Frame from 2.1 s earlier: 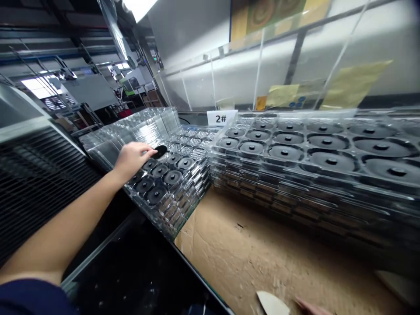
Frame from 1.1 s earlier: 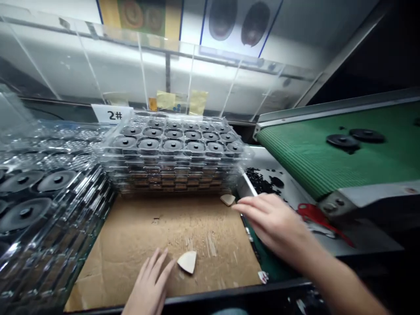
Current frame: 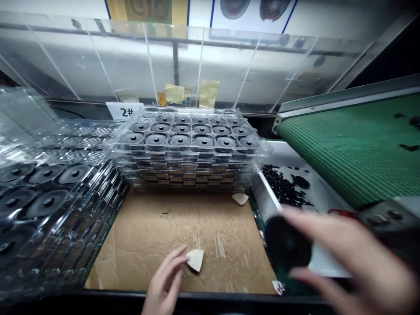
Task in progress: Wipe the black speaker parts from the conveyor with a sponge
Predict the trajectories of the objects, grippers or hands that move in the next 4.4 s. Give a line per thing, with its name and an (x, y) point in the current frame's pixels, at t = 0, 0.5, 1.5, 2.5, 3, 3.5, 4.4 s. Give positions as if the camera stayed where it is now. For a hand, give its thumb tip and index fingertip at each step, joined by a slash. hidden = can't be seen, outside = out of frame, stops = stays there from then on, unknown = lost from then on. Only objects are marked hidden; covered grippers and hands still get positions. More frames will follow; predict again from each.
black speaker part: (316, 193) (177, 300) (125, 302) (172, 301) hidden hidden (184, 288)
white wedge sponge: (195, 259) (195, 259) (128, 313) hidden hidden (181, 262) (165, 296)
left hand: (180, 272)/(189, 260) outside/(182, 275) (141, 304)/(156, 267) outside/(187, 278) unknown

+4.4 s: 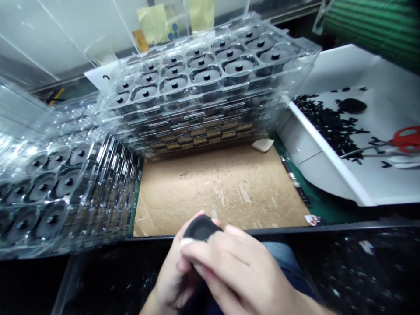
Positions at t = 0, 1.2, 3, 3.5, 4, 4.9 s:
black speaker part: (202, 241) (201, 250) (192, 260) (205, 267) (199, 271) (197, 250)
white wedge sponge: (188, 245) (216, 240) (226, 239) (210, 243) (172, 254) (183, 226)
left hand: (191, 257)/(203, 218) (194, 262)/(197, 223) (188, 266)/(194, 228) (198, 271)/(213, 236) (190, 264)/(209, 227) (192, 246)/(199, 220)
right hand: (215, 254)/(192, 244) (236, 254)/(205, 245) (228, 225)/(219, 224) (211, 246)/(191, 255) (203, 257)/(181, 264) (193, 236)/(177, 228)

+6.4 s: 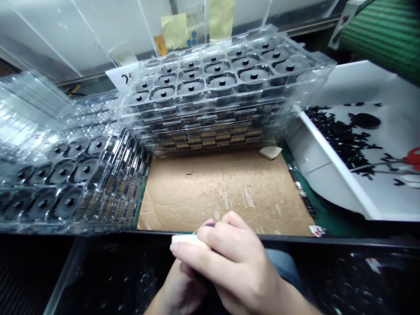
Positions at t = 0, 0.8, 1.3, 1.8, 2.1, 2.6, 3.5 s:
black speaker part: hidden (194, 234) (209, 247) (200, 248) (194, 248) (199, 244) (207, 242)
white wedge sponge: (186, 241) (198, 258) (206, 226) (216, 208) (226, 203) stops
left hand: (195, 240)/(216, 226) (192, 246)/(197, 213) (194, 256)/(206, 218) unknown
right hand: (209, 247)/(187, 238) (203, 244)/(185, 239) (227, 244)/(206, 235) (224, 213)/(207, 211) (234, 199)/(229, 187) (235, 224)/(224, 223) (212, 229)/(214, 232)

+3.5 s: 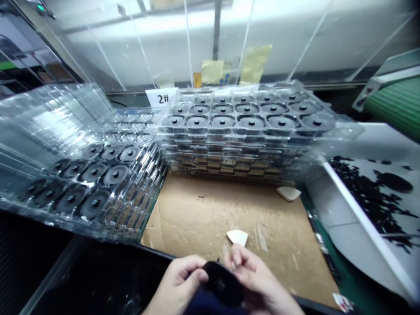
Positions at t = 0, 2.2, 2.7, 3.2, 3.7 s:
left hand: (209, 277)/(217, 276) (193, 225)/(195, 218) (200, 217)/(200, 213) (237, 268)/(239, 242) unknown
right hand: (233, 271)/(230, 273) (356, 164)/(337, 157) outside unknown

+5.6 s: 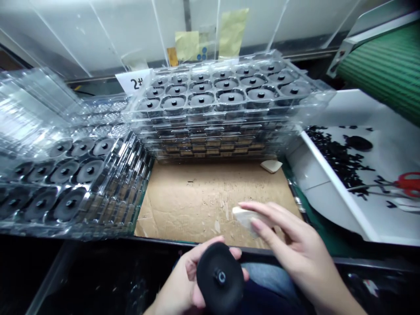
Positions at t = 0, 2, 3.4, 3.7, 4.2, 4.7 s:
black speaker part: (220, 277) (212, 261) hidden (200, 254) (208, 246) (207, 250)
white wedge sponge: (246, 219) (208, 279) (198, 248) (229, 241) (198, 259) (226, 254)
left hand: (206, 294)/(226, 238) (207, 272)/(214, 229) unknown
right hand: (249, 225)/(237, 213) (228, 275)/(207, 270) (237, 262)/(210, 255) (242, 238)/(228, 232) (217, 275)/(198, 258) (238, 259)/(217, 245)

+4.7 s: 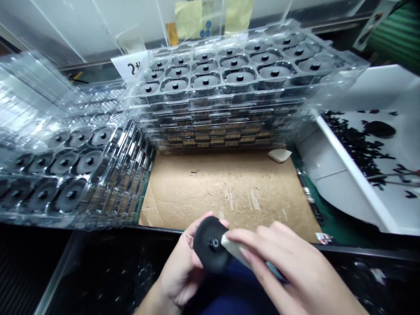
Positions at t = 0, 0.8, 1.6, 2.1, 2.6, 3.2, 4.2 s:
black speaker part: (213, 244) (217, 258) (204, 239) (193, 229) (202, 240) (225, 250) (235, 270)
white wedge sponge: (234, 248) (269, 230) (227, 226) (219, 278) (233, 205) (237, 206) (237, 206)
left hand: (201, 263)/(210, 220) (221, 267)/(222, 228) (195, 248)/(201, 213) (189, 244)/(191, 207) (176, 239)/(203, 214) (230, 277)/(196, 210) (238, 309)/(218, 215)
right hand: (245, 252)/(223, 239) (271, 235)/(256, 216) (238, 222)/(228, 219) (226, 271)/(205, 260) (237, 202)/(232, 194) (251, 253)/(244, 240) (264, 292)/(249, 269)

